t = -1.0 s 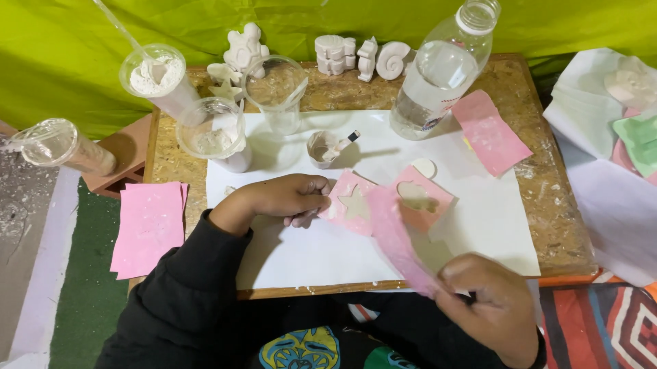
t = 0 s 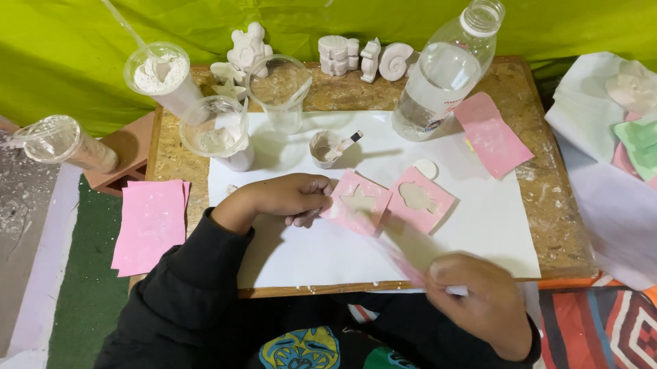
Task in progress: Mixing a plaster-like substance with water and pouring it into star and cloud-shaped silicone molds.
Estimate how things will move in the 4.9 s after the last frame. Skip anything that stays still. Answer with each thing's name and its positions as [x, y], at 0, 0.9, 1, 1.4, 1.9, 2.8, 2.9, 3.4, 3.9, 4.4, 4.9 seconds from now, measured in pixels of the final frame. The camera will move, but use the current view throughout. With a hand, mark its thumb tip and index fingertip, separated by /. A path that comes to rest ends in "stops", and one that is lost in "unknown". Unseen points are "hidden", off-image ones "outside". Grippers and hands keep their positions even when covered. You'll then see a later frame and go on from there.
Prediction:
pink paper sheet: [390, 251] [431, 213] [402, 232] [366, 283] [416, 215] [420, 218] [423, 213] [388, 272] [414, 222] [395, 242] [381, 282]
right hand: [427, 279]/[437, 284] [455, 247]/[473, 264] [437, 278]/[451, 277] [430, 311]/[440, 306] [444, 261]/[460, 270] [460, 248]/[480, 265] [449, 265]/[464, 272] [444, 284]/[463, 294] [444, 274]/[464, 284] [445, 265]/[466, 274] [433, 307]/[438, 304]

